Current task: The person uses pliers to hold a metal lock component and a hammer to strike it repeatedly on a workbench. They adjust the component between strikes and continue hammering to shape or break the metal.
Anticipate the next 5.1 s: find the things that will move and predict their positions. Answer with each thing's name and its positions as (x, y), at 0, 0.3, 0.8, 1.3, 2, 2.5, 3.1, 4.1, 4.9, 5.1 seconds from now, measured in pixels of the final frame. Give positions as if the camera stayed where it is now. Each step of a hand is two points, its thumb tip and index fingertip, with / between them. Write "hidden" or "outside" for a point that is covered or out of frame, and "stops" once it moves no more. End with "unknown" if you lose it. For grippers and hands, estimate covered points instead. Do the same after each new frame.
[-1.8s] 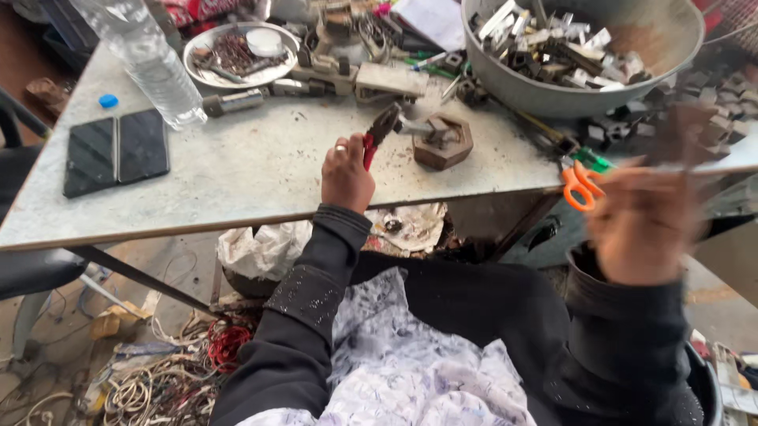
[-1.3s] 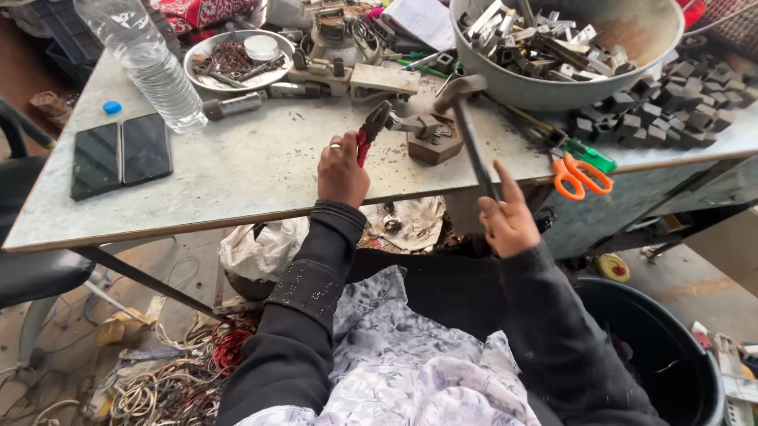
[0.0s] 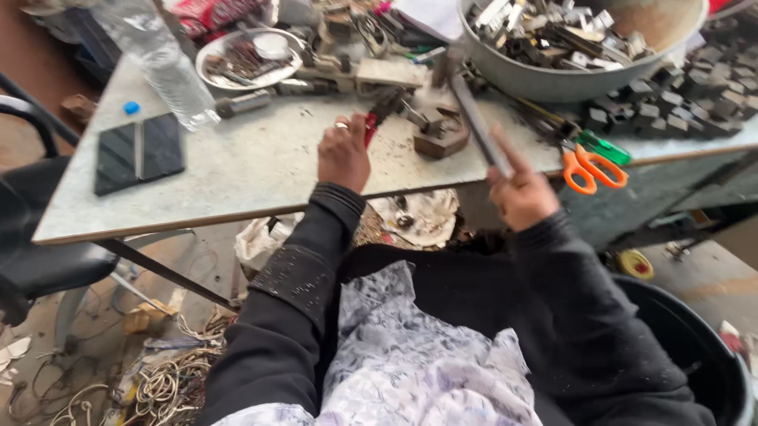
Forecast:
claw hammer: (474, 118) (604, 127) (502, 134) (491, 114) (501, 122) stops
red-handled pliers: (374, 118) (379, 119) (370, 96) (298, 120) (307, 127) (319, 126) (343, 121) (353, 119) (283, 122) (274, 126)
silver metal lock strip: (413, 114) (418, 118) (417, 97) (299, 70) (308, 80) (325, 81) (369, 101) (391, 95) hidden hidden
small dark metal block: (434, 127) (436, 130) (438, 117) (432, 114) (522, 112) hidden hidden hidden hidden hidden
left hand: (358, 140)/(355, 116) (357, 138)/(357, 116) (358, 118)/(361, 101) (332, 131)/(316, 122) (337, 142)/(322, 131) (347, 139)/(333, 127) (361, 137)/(354, 117) (356, 134)/(350, 109) (303, 121)/(292, 109) (293, 121)/(278, 112)
right hand: (496, 180)/(502, 136) (524, 170)/(547, 134) (505, 186)/(514, 155) (502, 145)/(500, 124) (515, 121)/(535, 103) (673, 75)/(733, 44) (393, 118)/(386, 84) (417, 109)/(407, 87) (332, 102)/(315, 80) (315, 97)/(300, 67)

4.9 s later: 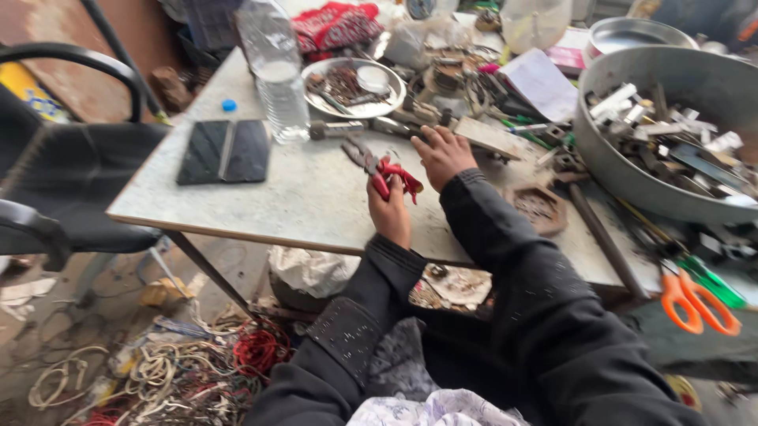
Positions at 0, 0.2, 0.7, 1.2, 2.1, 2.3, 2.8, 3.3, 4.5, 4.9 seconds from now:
claw hammer: (599, 231) (599, 231) (599, 231) (599, 231) (599, 231) (599, 231) (586, 230) (665, 234) (555, 241) outside
red-handled pliers: (377, 170) (367, 173) (383, 168) (448, 189) (455, 196) (459, 203) (459, 199) (467, 197) stops
silver lock latch with dark block head: (393, 128) (393, 128) (422, 128) (500, 196) (498, 193) (507, 209) (504, 206) (513, 205) (511, 198) (518, 200)
left hand: (397, 176)/(389, 160) (387, 173)/(374, 159) (401, 176)/(390, 158) (440, 201)/(446, 174) (456, 210)/(450, 197) (455, 215)/(444, 202) (440, 215)/(440, 194) stops
right hand: (425, 160)/(416, 136) (408, 149)/(402, 118) (431, 146)/(437, 129) (509, 220)/(520, 198) (527, 215)/(528, 199) (527, 231)/(534, 202) (599, 278)/(616, 252) (659, 321)/(709, 279) (571, 305)/(586, 273) (702, 347)/outside

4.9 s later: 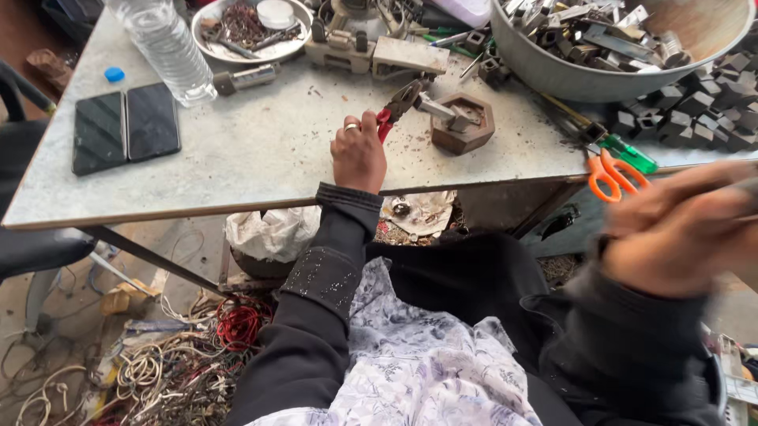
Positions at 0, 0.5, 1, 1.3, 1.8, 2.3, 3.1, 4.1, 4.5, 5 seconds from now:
claw hammer: (746, 195) (707, 167) (672, 142) (476, 133) (473, 132) (670, 70) (466, 145) (510, 262) (536, 293) (526, 276)
right hand: (602, 196)/(655, 137) (648, 192)/(669, 166) (612, 179)/(621, 171) (492, 200)/(497, 165) (481, 189)/(495, 149) (625, 175)/(704, 118) (476, 190)/(493, 146) (483, 283)/(486, 289) (508, 285)/(514, 298) (504, 274)/(510, 285)

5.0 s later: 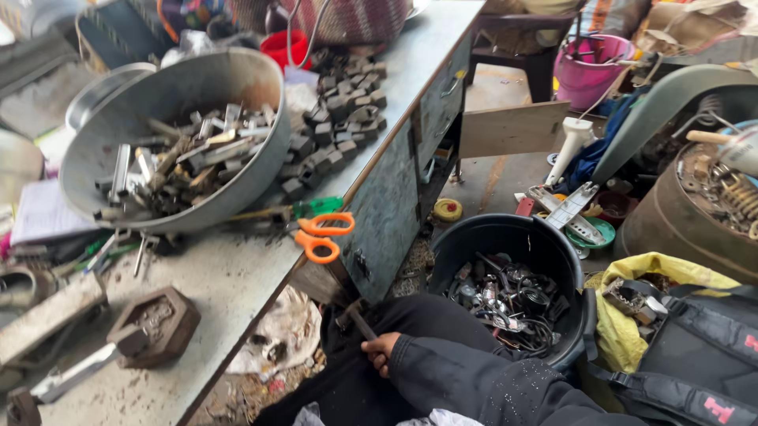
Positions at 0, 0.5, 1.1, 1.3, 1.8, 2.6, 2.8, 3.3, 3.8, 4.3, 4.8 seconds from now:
claw hammer: (365, 329) (350, 330) (345, 329) (348, 325) (343, 328) (368, 333) (368, 334) (341, 363) (342, 380) stops
red-handled pliers: hidden outside outside (40, 423) outside outside outside (47, 425) stops
silver lock latch with dark block head: hidden (97, 364) (94, 351) (100, 346) (88, 350) (76, 386) (81, 379) (105, 349) stops
right hand: (355, 342)/(366, 345) (350, 343)/(361, 345) (350, 337)/(350, 344) (352, 334)/(351, 340) (341, 342)/(348, 345) (342, 344)/(352, 359) (342, 345)/(350, 362) (331, 382)/(345, 386) (345, 399)/(355, 399) stops

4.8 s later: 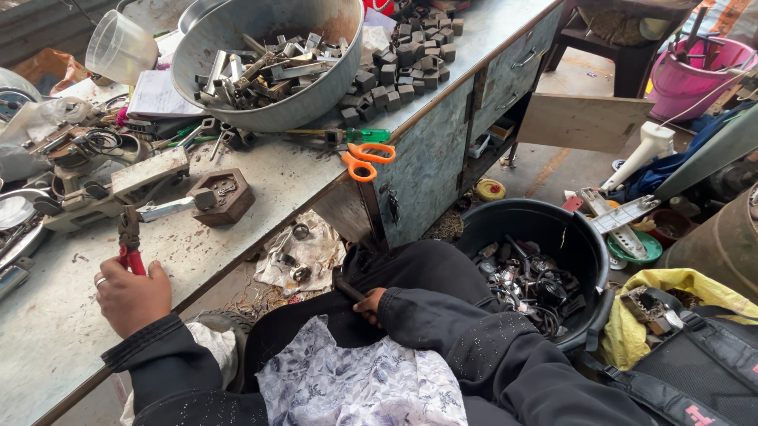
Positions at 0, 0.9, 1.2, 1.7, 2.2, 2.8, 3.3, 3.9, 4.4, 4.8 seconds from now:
claw hammer: (353, 293) (352, 293) (352, 293) (351, 293) (349, 294) (349, 289) (300, 315) (299, 140) (203, 116) (204, 211)
red-handled pliers: (129, 244) (131, 245) (130, 245) (131, 245) (128, 243) (130, 241) (140, 242) (147, 239) stops
right hand: (350, 308)/(357, 310) (350, 309)/(358, 313) (350, 310)/(358, 313) (350, 310)/(358, 313) (350, 312)/(358, 313) (347, 306)/(355, 306) (335, 336)/(322, 317) (305, 249)/(313, 201) (257, 198)/(236, 153) (241, 243)/(220, 205)

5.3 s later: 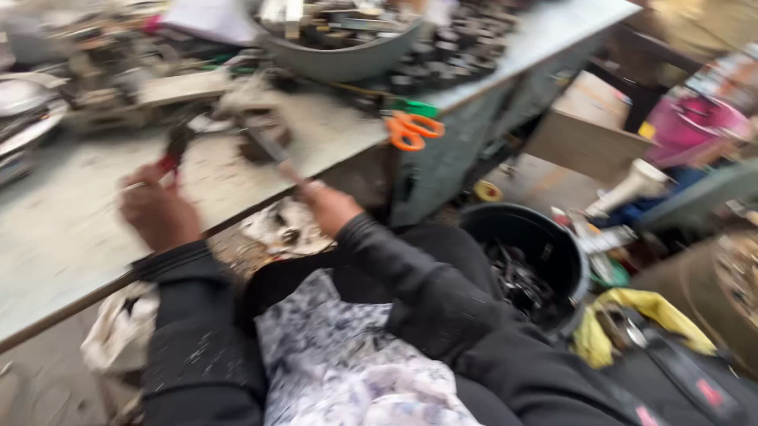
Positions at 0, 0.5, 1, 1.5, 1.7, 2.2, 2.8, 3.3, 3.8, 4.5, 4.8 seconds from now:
claw hammer: (275, 154) (324, 169) (329, 190) (350, 210) (352, 213) stops
red-handled pliers: (173, 154) (178, 167) (174, 169) stops
silver lock latch with dark block head: (216, 124) (229, 138) (226, 139) stops
left hand: (172, 187)/(148, 179) (176, 195)/(157, 194) stops
right hand: (309, 198)/(298, 172) (336, 211)/(330, 200) (341, 233)/(337, 226) (357, 254)/(355, 254) (358, 256)/(356, 255) stops

